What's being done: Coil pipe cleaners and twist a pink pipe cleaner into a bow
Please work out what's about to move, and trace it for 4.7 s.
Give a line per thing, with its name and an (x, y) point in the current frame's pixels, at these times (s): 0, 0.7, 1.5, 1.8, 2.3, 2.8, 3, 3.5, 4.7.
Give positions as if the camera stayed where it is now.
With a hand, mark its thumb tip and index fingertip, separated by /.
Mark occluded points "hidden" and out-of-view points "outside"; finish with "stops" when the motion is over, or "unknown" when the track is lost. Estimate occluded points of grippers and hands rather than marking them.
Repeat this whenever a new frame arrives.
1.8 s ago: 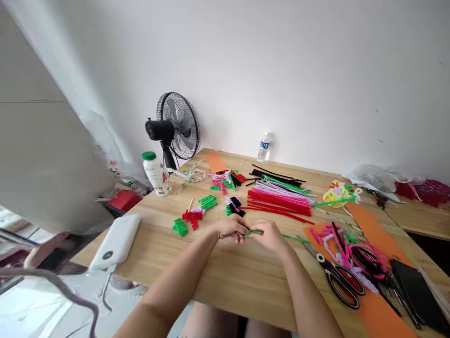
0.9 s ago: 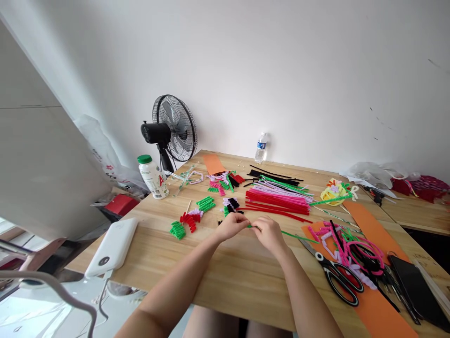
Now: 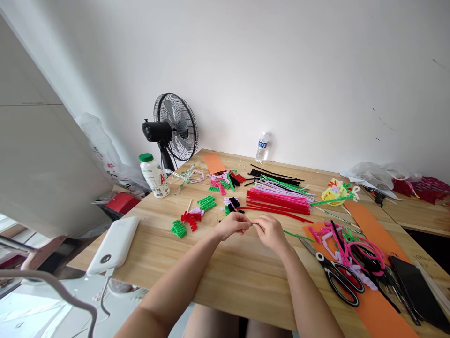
green pipe cleaner: (283, 232) (282, 227) (252, 218) (250, 216) (250, 217) (249, 215) (250, 217) (254, 227) (253, 219)
left hand: (253, 225)/(251, 226) (252, 226)/(251, 223) (254, 219)/(253, 220) (252, 218)/(252, 219) (249, 214)/(248, 217) (250, 215)/(249, 217) (252, 218)/(251, 220) (253, 228)/(251, 231) (254, 221)/(252, 224)
right hand: (255, 223)/(250, 224) (257, 222)/(252, 224) (257, 219)/(249, 214) (253, 221)/(248, 213) (252, 221)/(250, 220) (255, 221)/(249, 221) (254, 222)/(248, 224) (252, 226)/(250, 226) (256, 220)/(251, 219)

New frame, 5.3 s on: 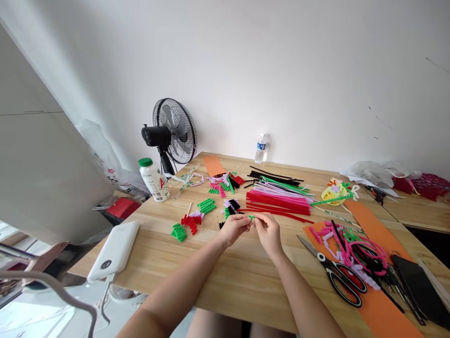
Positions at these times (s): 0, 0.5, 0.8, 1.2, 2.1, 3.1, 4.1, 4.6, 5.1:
green pipe cleaner: (251, 217) (251, 218) (259, 249) (247, 219) (252, 224) (250, 224) (250, 218) stops
right hand: (257, 218)/(253, 215) (255, 220)/(251, 218) (252, 224)/(247, 214) (250, 224)/(248, 223) (251, 225)/(250, 225) (256, 225)/(250, 226) (256, 220)/(251, 219) (253, 222)/(247, 215) (250, 225)/(248, 218)

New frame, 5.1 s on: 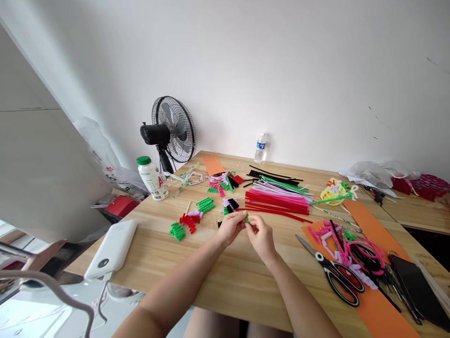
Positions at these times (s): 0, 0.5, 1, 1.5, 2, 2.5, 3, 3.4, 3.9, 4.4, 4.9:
left hand: (247, 214)/(245, 220) (250, 216)/(248, 224) (250, 228)/(247, 232) (251, 224)/(247, 229) (252, 222)/(250, 228) (250, 217)/(249, 222) (249, 215)/(247, 221) (247, 213)/(245, 219) (249, 219)/(246, 226) (250, 232)/(247, 235) (249, 226)/(246, 230)
right hand: (249, 224)/(246, 217) (251, 223)/(245, 224) (249, 226)/(251, 228) (254, 223)/(250, 225) (254, 221)/(250, 223) (251, 222)/(244, 216) (247, 225)/(245, 212) (249, 224)/(246, 220) (249, 225)/(246, 227) (247, 231)/(252, 229) (254, 224)/(249, 225)

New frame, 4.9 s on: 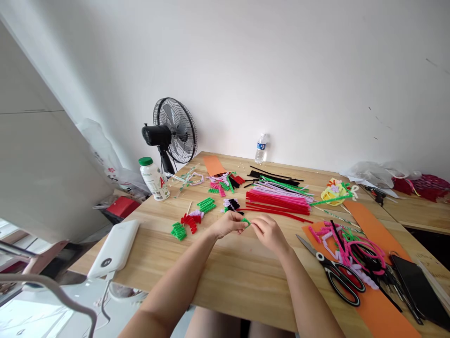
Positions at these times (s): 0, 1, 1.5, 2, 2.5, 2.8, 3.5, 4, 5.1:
left hand: (250, 226)/(247, 230) (254, 218)/(251, 226) (249, 216)/(249, 224) (248, 214)/(248, 219) (249, 219)/(247, 223) (248, 222)/(244, 227) (251, 225)/(249, 230) (252, 226)/(248, 231) (251, 216)/(246, 226)
right hand: (254, 224)/(249, 224) (255, 220)/(250, 220) (250, 222)/(246, 212) (251, 222)/(248, 219) (248, 225)/(247, 223) (251, 226)/(250, 226) (254, 223)/(248, 220) (254, 223)/(249, 217) (250, 224)/(246, 215)

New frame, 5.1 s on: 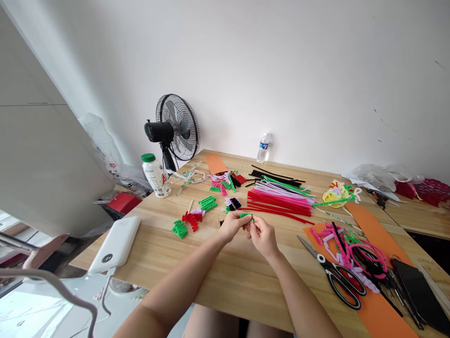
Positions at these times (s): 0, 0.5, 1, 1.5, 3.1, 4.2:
black coiled pipe cleaners: (221, 223) (221, 223) (221, 223) (221, 223) (221, 223) (210, 244)
left hand: (253, 216)/(248, 225) (254, 216)/(252, 223) (253, 218)/(253, 227) (259, 221)/(254, 231) (228, 202)/(228, 201) (212, 245)/(209, 240)
right hand: (252, 224)/(248, 215) (253, 222)/(247, 216) (254, 220)/(252, 219) (256, 221)/(254, 226) unknown

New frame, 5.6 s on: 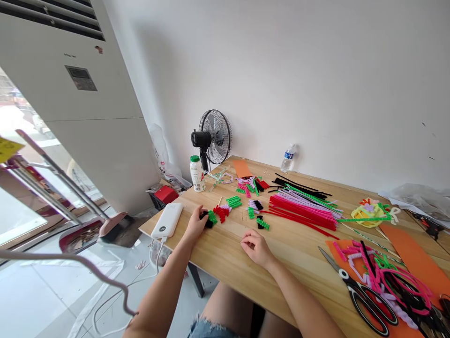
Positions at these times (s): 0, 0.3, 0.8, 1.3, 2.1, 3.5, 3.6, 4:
right hand: (242, 243)/(240, 247) (243, 244)/(240, 247) (243, 243)/(240, 247) (230, 236)/(227, 232) (221, 222)/(217, 221) (228, 222)/(219, 218) (229, 222)/(221, 218) (229, 220)/(224, 217)

